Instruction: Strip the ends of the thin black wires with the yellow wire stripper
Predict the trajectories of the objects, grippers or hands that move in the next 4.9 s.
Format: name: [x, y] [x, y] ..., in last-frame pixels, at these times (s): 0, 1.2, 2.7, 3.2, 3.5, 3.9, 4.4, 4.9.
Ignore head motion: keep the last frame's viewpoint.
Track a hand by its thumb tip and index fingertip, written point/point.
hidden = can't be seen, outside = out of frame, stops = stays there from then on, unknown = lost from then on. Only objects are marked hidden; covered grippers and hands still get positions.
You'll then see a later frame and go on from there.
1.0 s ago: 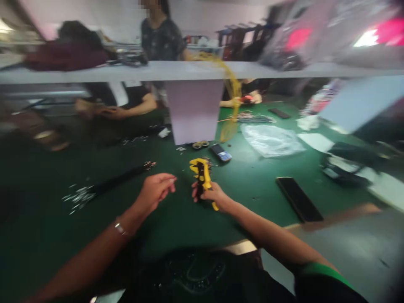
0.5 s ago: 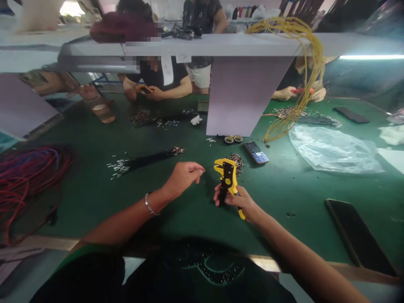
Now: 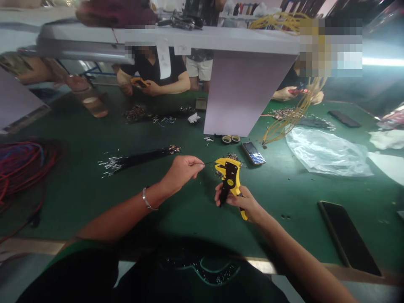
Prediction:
left hand: [203, 166]/[204, 169] [206, 166]/[207, 168] [218, 180]/[218, 182] [216, 184]/[217, 188] [222, 182]/[223, 187] [224, 182]/[226, 186] [222, 178]/[227, 178] [221, 174]/[225, 175]
right hand: [226, 201]/[219, 190] [228, 200]/[221, 189] [228, 195]/[228, 177] [228, 194]/[227, 178] [227, 193]/[226, 181] [228, 192]/[228, 190] [228, 189]/[231, 190] [228, 191]/[228, 187]

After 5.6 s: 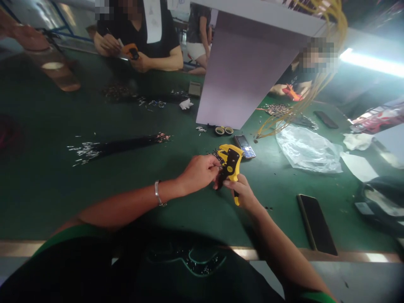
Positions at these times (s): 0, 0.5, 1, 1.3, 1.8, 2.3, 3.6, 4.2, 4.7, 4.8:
yellow and black wire stripper: [231, 167] [226, 169] [223, 170] [222, 170] [226, 168] [226, 167] [230, 175] stops
left hand: [215, 170]/[222, 171] [218, 172]/[226, 173] [217, 172]/[225, 173] [217, 172]/[222, 176] [216, 169]/[216, 174] [213, 165]/[216, 167] [206, 157]/[208, 157] [204, 159]/[207, 159] stops
right hand: [224, 183]/[219, 178] [222, 183]/[222, 177] [223, 185]/[225, 181] [222, 184]/[226, 184] [221, 180]/[225, 183] [220, 178]/[225, 183] [225, 196]/[217, 183] [224, 196]/[218, 187] stops

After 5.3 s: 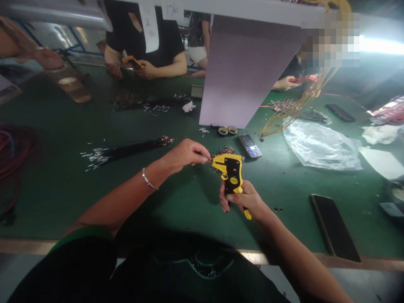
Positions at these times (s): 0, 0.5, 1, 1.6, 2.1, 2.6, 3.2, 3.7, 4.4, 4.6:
yellow and black wire stripper: [233, 178] [232, 179] [229, 177] [229, 174] [230, 173] [226, 173] [226, 171] [233, 171] [217, 185] [218, 182]
single thin black wire: [210, 160] [210, 160] [209, 160] [212, 161] [212, 161] [207, 157] [208, 157] [205, 147] [202, 130] [204, 126]
left hand: [207, 162]/[210, 160] [207, 161]/[210, 161] [208, 160]/[208, 161] [210, 162]/[210, 164] [209, 161]/[210, 164] [205, 158]/[206, 160] [206, 157]/[206, 159] [210, 143]/[214, 146] [205, 152]/[205, 155] [206, 152]/[204, 155]
right hand: [226, 197]/[223, 192] [224, 198]/[224, 193] [222, 197]/[223, 191] [224, 193]/[224, 186] [226, 191]/[226, 185] [225, 194]/[225, 186] [226, 192]/[227, 185] [226, 193]/[228, 186] [215, 210]/[214, 200] [217, 207]/[215, 197]

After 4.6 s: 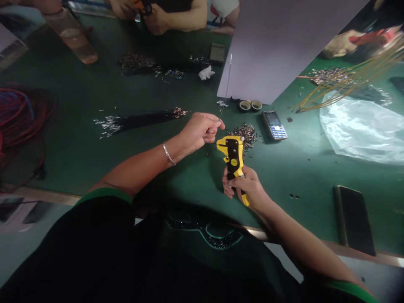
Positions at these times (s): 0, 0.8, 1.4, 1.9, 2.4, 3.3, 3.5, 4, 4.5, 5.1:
yellow and black wire stripper: [234, 160] [227, 157] [234, 159] [232, 156] [225, 162] [214, 171] [205, 183] stops
single thin black wire: [227, 91] [246, 82] [242, 90] [227, 84] [228, 73] [196, 64] [192, 58] [190, 55] [188, 50] [184, 50]
left hand: [224, 125]/[222, 128] [227, 122]/[226, 128] [225, 125]/[224, 128] [223, 121]/[223, 123] [223, 113]/[224, 116] [207, 100]/[210, 98] [205, 97]/[207, 96] [203, 96]/[207, 96] [203, 95]/[206, 94] [200, 93]/[203, 91]
right hand: [230, 185]/[229, 175] [231, 172]/[234, 170] [235, 178]/[232, 171] [235, 175]/[232, 169] unknown

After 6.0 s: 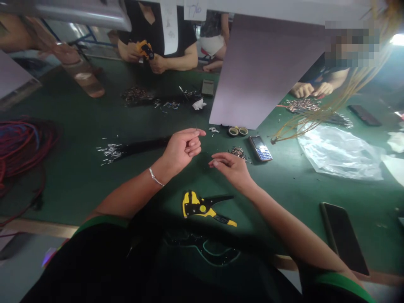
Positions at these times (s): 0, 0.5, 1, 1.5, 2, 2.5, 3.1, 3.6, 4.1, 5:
single thin black wire: [191, 109] [208, 148] [221, 148] hidden hidden hidden [217, 174] [220, 176] [219, 175] hidden
left hand: [201, 135]/[204, 135] [205, 137]/[208, 137] [205, 135]/[209, 132] [203, 134]/[206, 131] [195, 138]/[197, 138] [183, 151]/[187, 160] [215, 177]/[218, 179] [215, 178]/[219, 181] [213, 177]/[216, 180] [201, 162]/[204, 166]
right hand: [215, 162]/[212, 159] [215, 161]/[215, 163] [234, 156]/[230, 156] [226, 162]/[226, 152] [225, 166]/[225, 173] [222, 171]/[223, 180] [221, 174]/[224, 185] [223, 174]/[227, 184] [222, 174]/[227, 183] [223, 170]/[226, 181]

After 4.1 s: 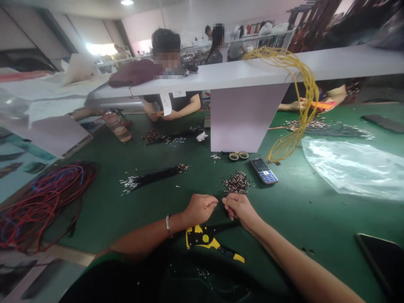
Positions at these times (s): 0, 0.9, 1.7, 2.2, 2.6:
left hand: [215, 203]/[219, 206] [204, 188]/[207, 192] stops
right hand: [222, 199]/[228, 209] [222, 196]/[227, 207] [218, 256]/[215, 221] [216, 251]/[211, 231] [218, 244]/[218, 225]

